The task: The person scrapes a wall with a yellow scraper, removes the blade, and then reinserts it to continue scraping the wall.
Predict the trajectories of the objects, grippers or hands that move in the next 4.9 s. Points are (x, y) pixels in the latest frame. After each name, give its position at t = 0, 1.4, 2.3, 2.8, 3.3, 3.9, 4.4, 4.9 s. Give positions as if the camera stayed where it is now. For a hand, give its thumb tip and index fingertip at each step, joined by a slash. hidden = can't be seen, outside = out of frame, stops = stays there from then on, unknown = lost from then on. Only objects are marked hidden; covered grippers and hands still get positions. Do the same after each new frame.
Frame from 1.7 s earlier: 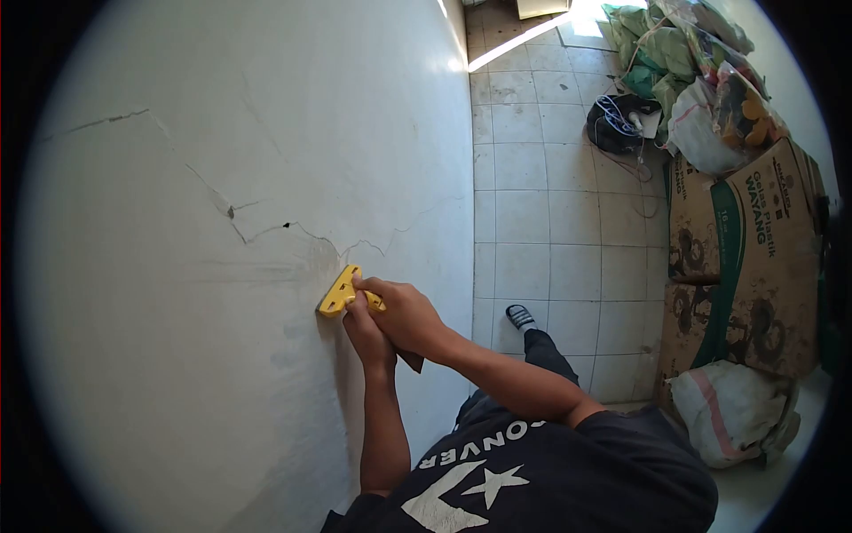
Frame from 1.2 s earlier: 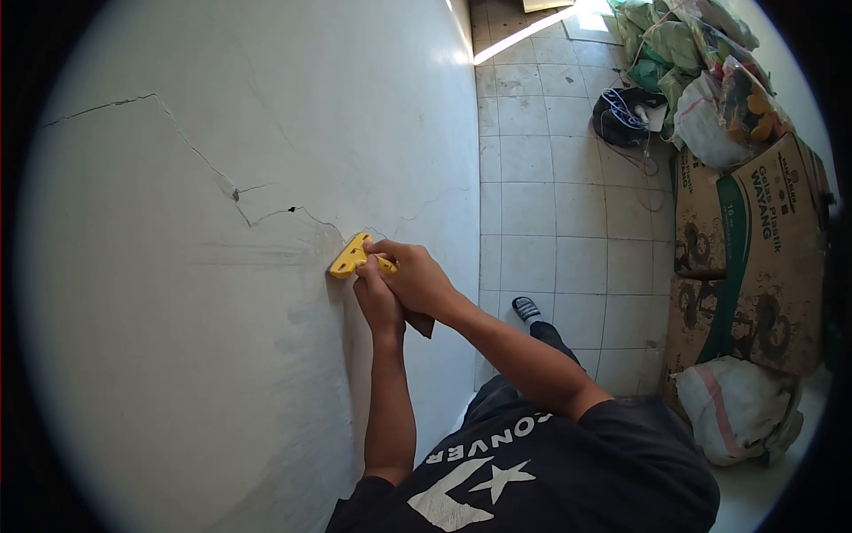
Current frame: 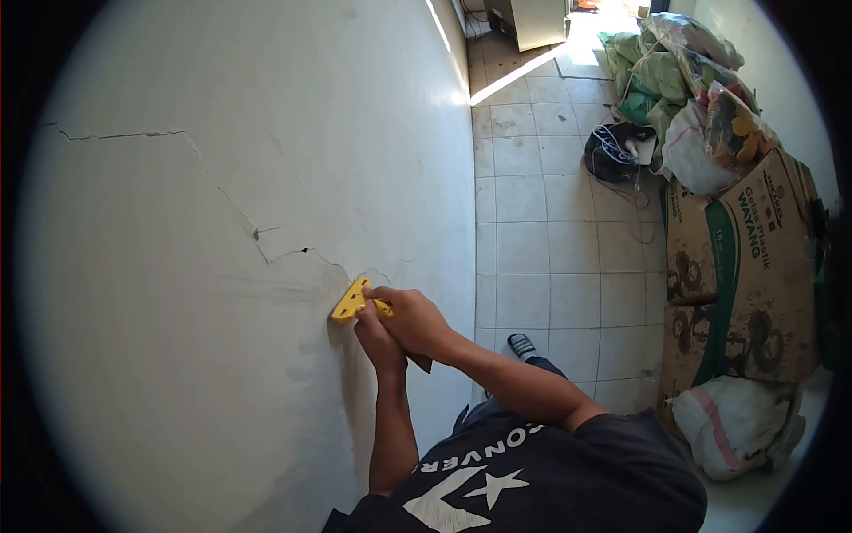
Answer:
yellow plastic scraper: (354, 300) (354, 305) (361, 383) (424, 403) (439, 350) (521, 209) (525, 227) (516, 235)
reddish-brown sandpaper piece: (421, 362) (418, 368) (419, 440) (436, 460) (448, 416) (521, 282) hidden hidden
left hand: (364, 308)/(380, 297) (363, 306)/(376, 294) (374, 388)/(395, 383) (431, 417)/(433, 406) (453, 377)/(435, 347) (511, 249)/(509, 256) stops
right hand: (372, 315)/(368, 300) (371, 315)/(368, 293) (376, 398)/(374, 374) (434, 420)/(440, 395) (448, 368)/(444, 340) (520, 217)/(521, 218) (523, 234)/(523, 234) (514, 242)/(515, 241)

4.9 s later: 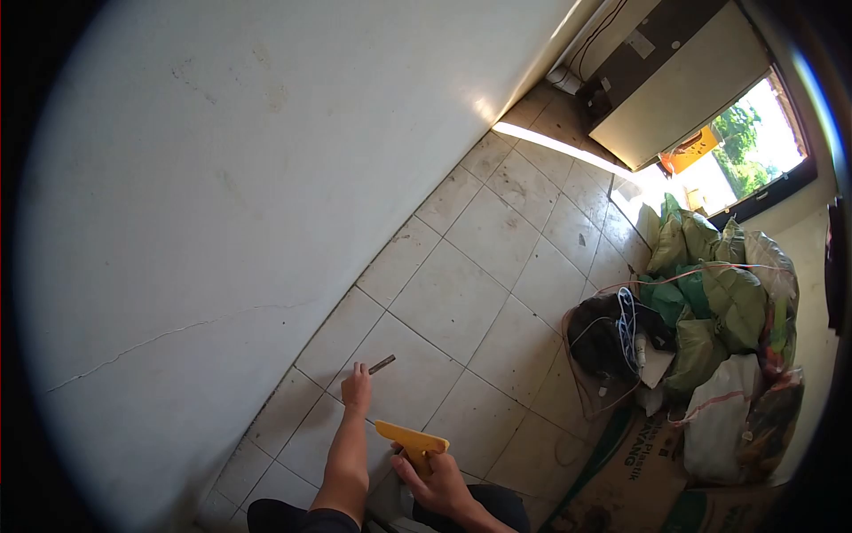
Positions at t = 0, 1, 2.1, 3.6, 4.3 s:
yellow plastic scraper: (413, 441) (475, 510) hidden hidden hidden
thin metal scraper blade: (381, 364) (396, 479) hidden hidden hidden
left hand: (370, 377)/(363, 370) (398, 516)/(388, 503) unknown
right hand: (394, 461)/(397, 448) (461, 526)/(445, 523) unknown

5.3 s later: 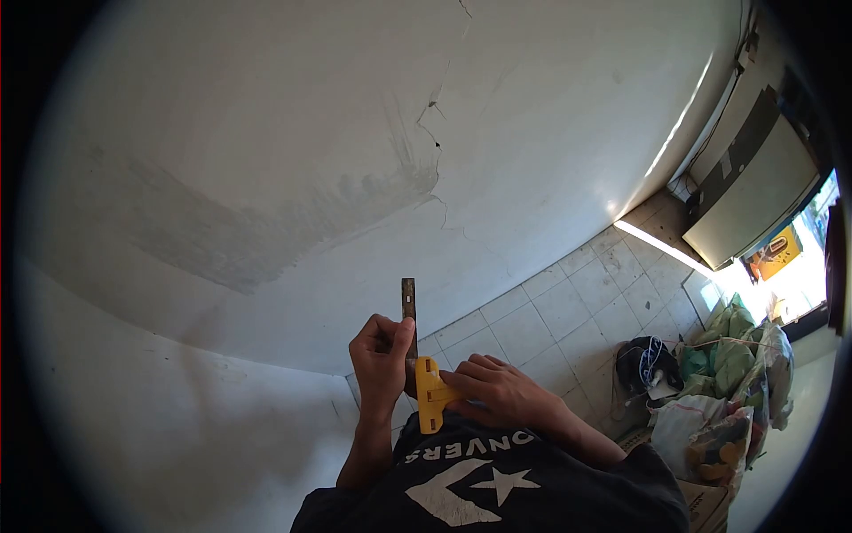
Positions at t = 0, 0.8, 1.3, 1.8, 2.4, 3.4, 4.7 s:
yellow plastic scraper: (431, 394) (429, 393) (440, 374) (485, 293) (485, 304) (479, 318) (479, 308)
thin metal scraper blade: (409, 317) (405, 313) (399, 309) (433, 332) (442, 357) (435, 368) (432, 356)
reddish-brown sandpaper piece: (410, 380) (408, 375) (410, 374) (427, 398) (433, 418) (437, 426) (429, 415)
left hand: (407, 320)/(402, 339) (404, 317)/(399, 337) (398, 316)/(393, 332) (429, 348)/(422, 359) (433, 367)/(432, 374) (429, 371)/(436, 383) (418, 356)/(424, 369)
right hand: (452, 407)/(446, 377) (449, 404)/(442, 374) (449, 380)/(447, 355) (447, 322)/(442, 327) (452, 337)/(444, 344) (446, 356)/(441, 363) (440, 345)/(438, 347)

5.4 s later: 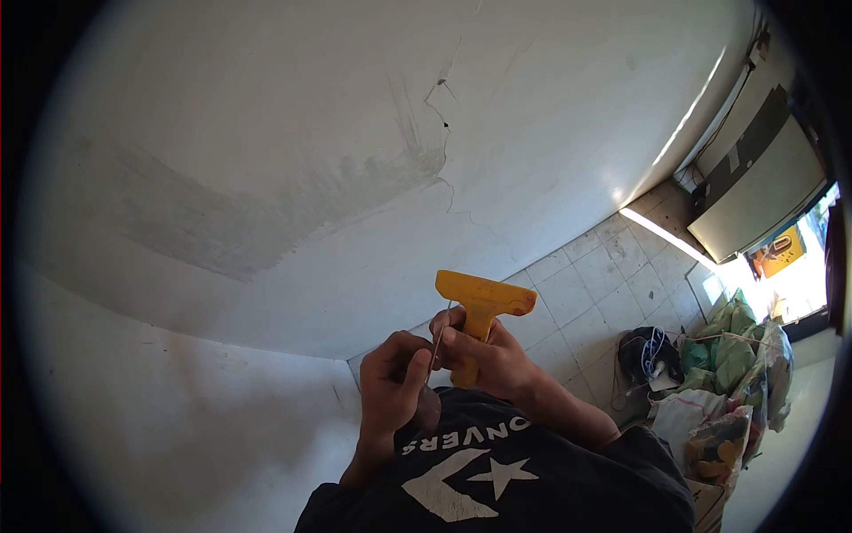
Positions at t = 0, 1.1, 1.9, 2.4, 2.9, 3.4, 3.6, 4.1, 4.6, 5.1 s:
yellow plastic scraper: (483, 298) (498, 302) (501, 313) (497, 307) (504, 311) (473, 326) (490, 326) (488, 316) (486, 298) (480, 295)
thin metal scraper blade: (438, 344) (445, 331) (457, 352) (470, 351) (457, 355) (406, 327) (425, 326) (447, 345) (445, 371) (435, 368)
reddish-brown sandpaper piece: (426, 412) (436, 406) (446, 423) (437, 439) (437, 437) (423, 410) (431, 410) (435, 421) (398, 420) hidden
left hand: (424, 350)/(428, 355) (438, 358)/(423, 371) (454, 378)/(436, 385) (448, 386)/(453, 393) (459, 385)/(459, 388) (400, 346)/(410, 361) (413, 346)/(425, 359) (432, 370)/(427, 387) (431, 401)/(413, 421) (422, 398)/(406, 418)
right hand: (445, 330)/(440, 336) (451, 331)/(445, 336) (465, 341)/(452, 357) (475, 334)/(465, 344) (462, 339)/(452, 344) (453, 373)/(480, 306) (477, 398)/(466, 327) (487, 384)/(469, 323) (452, 355)/(479, 305) (445, 352)/(477, 308)

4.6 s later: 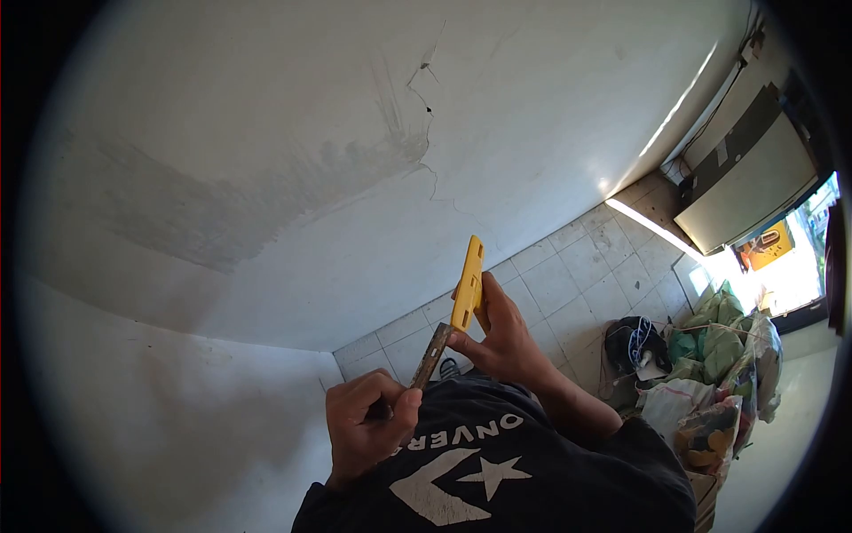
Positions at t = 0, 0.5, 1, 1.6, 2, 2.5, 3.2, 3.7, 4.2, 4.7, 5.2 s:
yellow plastic scraper: (470, 285) (464, 283) (469, 282) (466, 296) (433, 328) (428, 329) (432, 329) (424, 337) (421, 340) (426, 335) (439, 317)
thin metal scraper blade: (429, 361) (418, 359) (416, 357) (422, 349) (414, 336) (409, 336) (411, 366) (408, 351) (405, 336) (410, 331) (431, 297)
reddish-brown sandpaper piece: (381, 413) hidden hidden (400, 428) (398, 423) (390, 430) (393, 420) (390, 420) (383, 414) (394, 403) (388, 390)
left hand: (414, 393)/(397, 414) (405, 390)/(390, 411) (401, 386)/(390, 408) (412, 376)/(401, 398) (403, 361)/(395, 381) (397, 370)/(398, 378) (423, 399)/(403, 344) (416, 393)/(398, 339) (413, 392)/(396, 345) (419, 390)/(399, 344) (399, 346)/(377, 311)
right hand: (436, 345)/(463, 292) (428, 342)/(461, 296) (431, 335)/(476, 290) (439, 341)/(477, 302) (426, 364)/(452, 328) (423, 365)/(449, 330) (420, 376)/(444, 330) (417, 378)/(439, 337) (419, 378)/(437, 336) (417, 375)/(440, 331) (493, 284)/(453, 358)

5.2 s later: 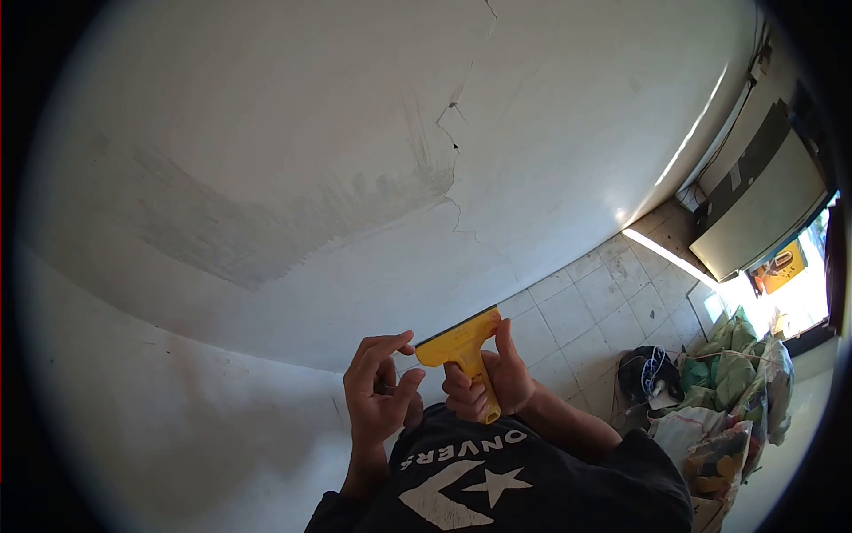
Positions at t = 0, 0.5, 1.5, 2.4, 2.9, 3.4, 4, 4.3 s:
yellow plastic scraper: (462, 345) (452, 343) (432, 164) (427, 152) (431, 160) (438, 185) stops
thin metal scraper blade: (455, 326) (448, 323) (428, 152) (422, 140) (427, 151) (434, 175) stops
reddish-brown sandpaper piece: (411, 410) (410, 400) (432, 238) (437, 221) (445, 230) (451, 253) stops
left hand: (424, 370)/(405, 338) (425, 366)/(411, 337) (414, 173)/(425, 188) (412, 162)/(423, 175) (417, 169)/(427, 185) (424, 194)/(432, 207) stops
right hand: (513, 315)/(473, 383) (496, 308)/(469, 378) (433, 172)/(428, 178) (430, 166)/(429, 172) (435, 169)/(429, 173) (438, 193)/(434, 195) stops

